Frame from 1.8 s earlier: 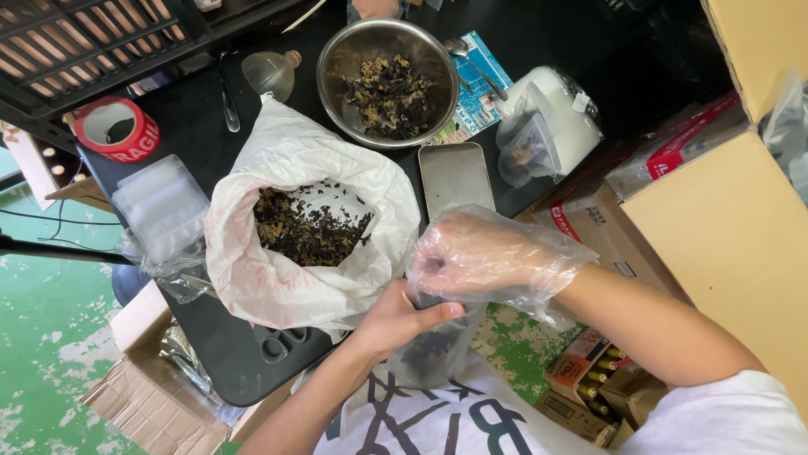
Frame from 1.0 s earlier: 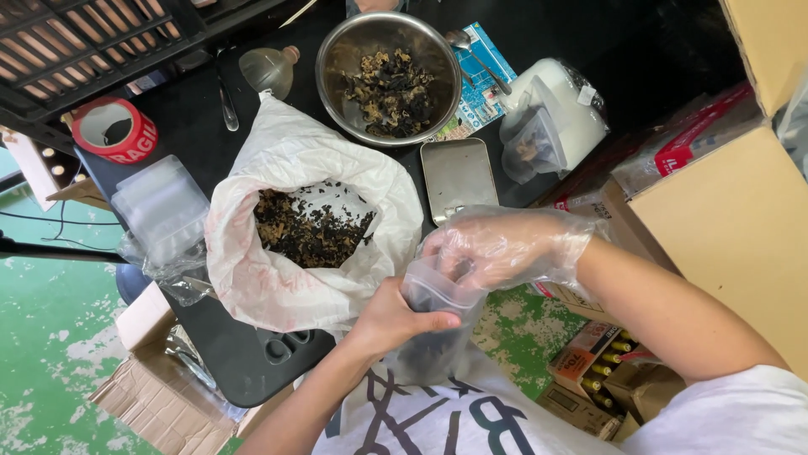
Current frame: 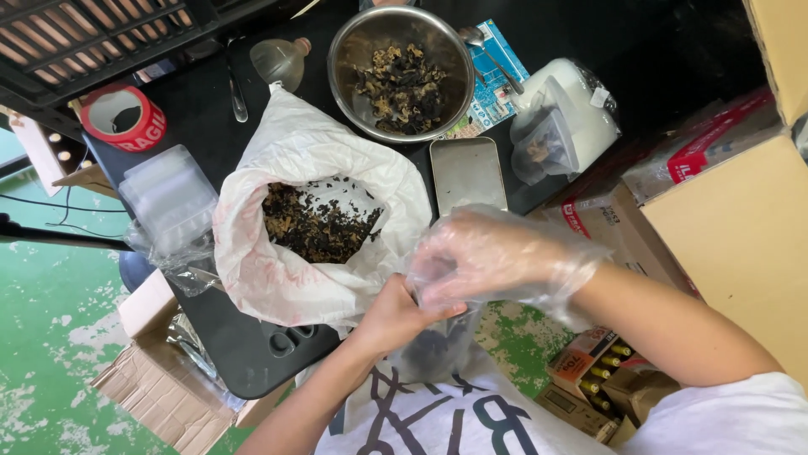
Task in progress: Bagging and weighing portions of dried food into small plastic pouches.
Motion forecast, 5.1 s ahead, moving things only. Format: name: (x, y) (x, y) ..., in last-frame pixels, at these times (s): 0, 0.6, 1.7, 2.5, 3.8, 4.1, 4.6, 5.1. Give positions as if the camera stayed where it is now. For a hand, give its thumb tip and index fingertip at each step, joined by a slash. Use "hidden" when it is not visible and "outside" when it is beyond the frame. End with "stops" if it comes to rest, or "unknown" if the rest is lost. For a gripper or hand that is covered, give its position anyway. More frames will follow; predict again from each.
clear pouch of dried food: (436, 335) (431, 324) (456, 309) (502, 291) outside outside hidden hidden
clear pouch of dried food: (543, 144) (543, 144) (543, 144) (543, 144) outside outside hidden hidden
left hand: (466, 311)/(455, 311) (461, 298)/(453, 309) (459, 266)/(440, 302) (517, 242)/(489, 269) outside (795, 129)/outside (480, 148)/(486, 139) (201, 226)/(182, 207)
right hand: (426, 301)/(424, 285) (429, 283)/(468, 286) (499, 286)/(511, 302) (548, 280)/(560, 289) outside outside (499, 164)/(491, 138) (292, 248)/(277, 224)

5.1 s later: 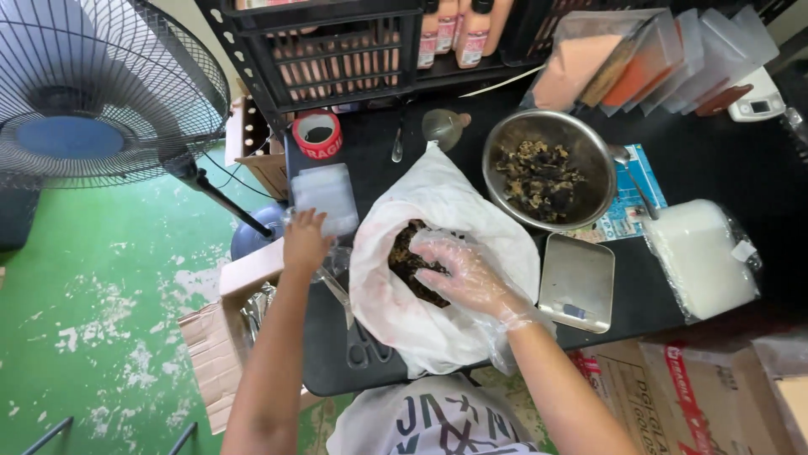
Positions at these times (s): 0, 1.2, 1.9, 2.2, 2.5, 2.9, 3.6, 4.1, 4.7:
translucent plastic zip pouch: hidden (394, 201) (408, 190) (438, 200) (449, 223) (456, 227) (459, 240) (457, 265) (493, 216)
left hand: (331, 235)/(324, 215) (411, 253)/(410, 239) (444, 236)/(443, 241) (446, 219)/(439, 217) (462, 248)/(452, 225) (417, 220)/(403, 204) (412, 224)/(416, 231) (496, 293)/(511, 240) (510, 208)/(476, 169)
right hand: (423, 274)/(414, 252) (401, 244)/(403, 256) (454, 241)/(459, 230) (456, 236)/(458, 243) (470, 237)/(463, 230) (484, 266)/(487, 250) (491, 273)/(491, 244) (493, 272)/(487, 255) (507, 180)/(504, 143)

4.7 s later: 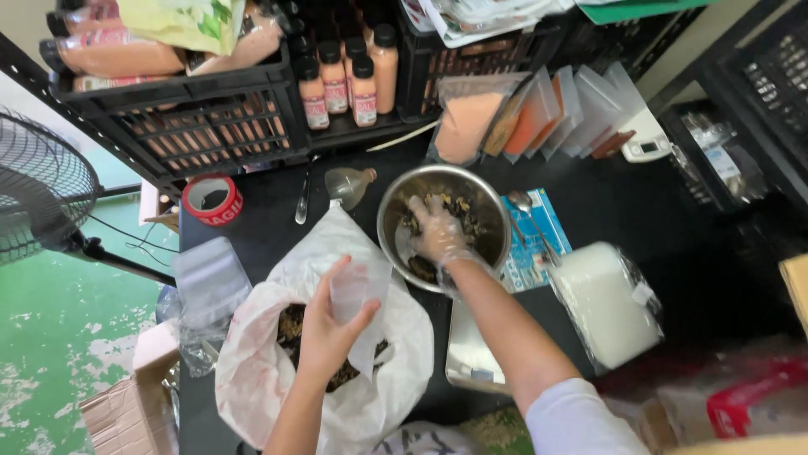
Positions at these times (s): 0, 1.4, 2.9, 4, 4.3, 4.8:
translucent plastic zip pouch: (361, 307) (418, 285) (438, 397) (443, 415) (438, 393) (425, 314)
handful of dried black mushrooms: (432, 217) (438, 260) (436, 345) (446, 368) (438, 374) (435, 313)
left hand: (377, 299)/(347, 254) (435, 306)/(396, 246) (448, 382)/(444, 329) (454, 403)/(473, 347) (450, 358)/(466, 324) (385, 298)/(415, 282)
right hand: (417, 241)/(414, 203) (438, 280)/(430, 259) (442, 362)/(438, 339) (451, 380)/(471, 373) (430, 331)/(432, 334) (438, 313)/(445, 309)

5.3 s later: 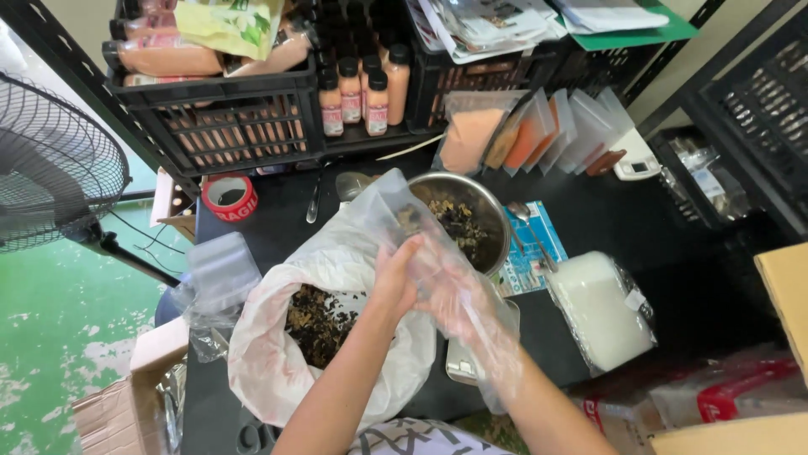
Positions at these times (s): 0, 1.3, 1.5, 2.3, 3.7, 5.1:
translucent plastic zip pouch: (401, 221) (400, 268) (365, 281) (377, 345) (417, 364) (394, 299)
handful of dried black mushrooms: (410, 225) (392, 286) (357, 305) hidden (416, 389) hidden
left hand: (425, 236)/(412, 235) (401, 261)/(447, 272) (364, 285)/(403, 265) (389, 304)/(406, 286) (403, 313)/(457, 310) (408, 310)/(390, 257)
right hand: (438, 266)/(417, 242) (431, 239)/(407, 247) (435, 213)/(423, 207) (458, 217)/(459, 222) (415, 299)/(409, 292) (430, 225)/(429, 206)

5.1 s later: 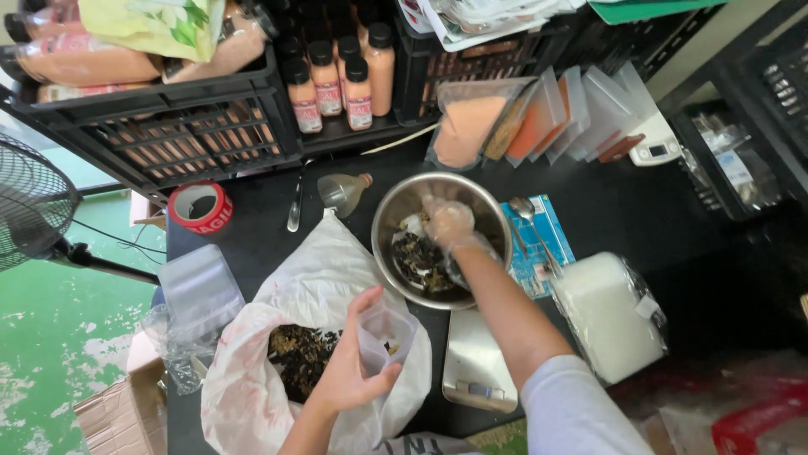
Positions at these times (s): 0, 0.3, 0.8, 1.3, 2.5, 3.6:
translucent plastic zip pouch: (384, 344) (374, 333) (403, 378) (418, 434) (430, 439) (509, 358)
left hand: (399, 361)/(380, 290) (391, 339)/(367, 280) (389, 337)/(442, 320) (429, 387)/(452, 357) outside/(447, 406) (452, 365)/(460, 341)
right hand: (428, 224)/(426, 202) (417, 223)/(417, 210) (410, 310)/(403, 295) (436, 377)/(433, 363) (432, 407)/(438, 403) (526, 364)/(523, 365)

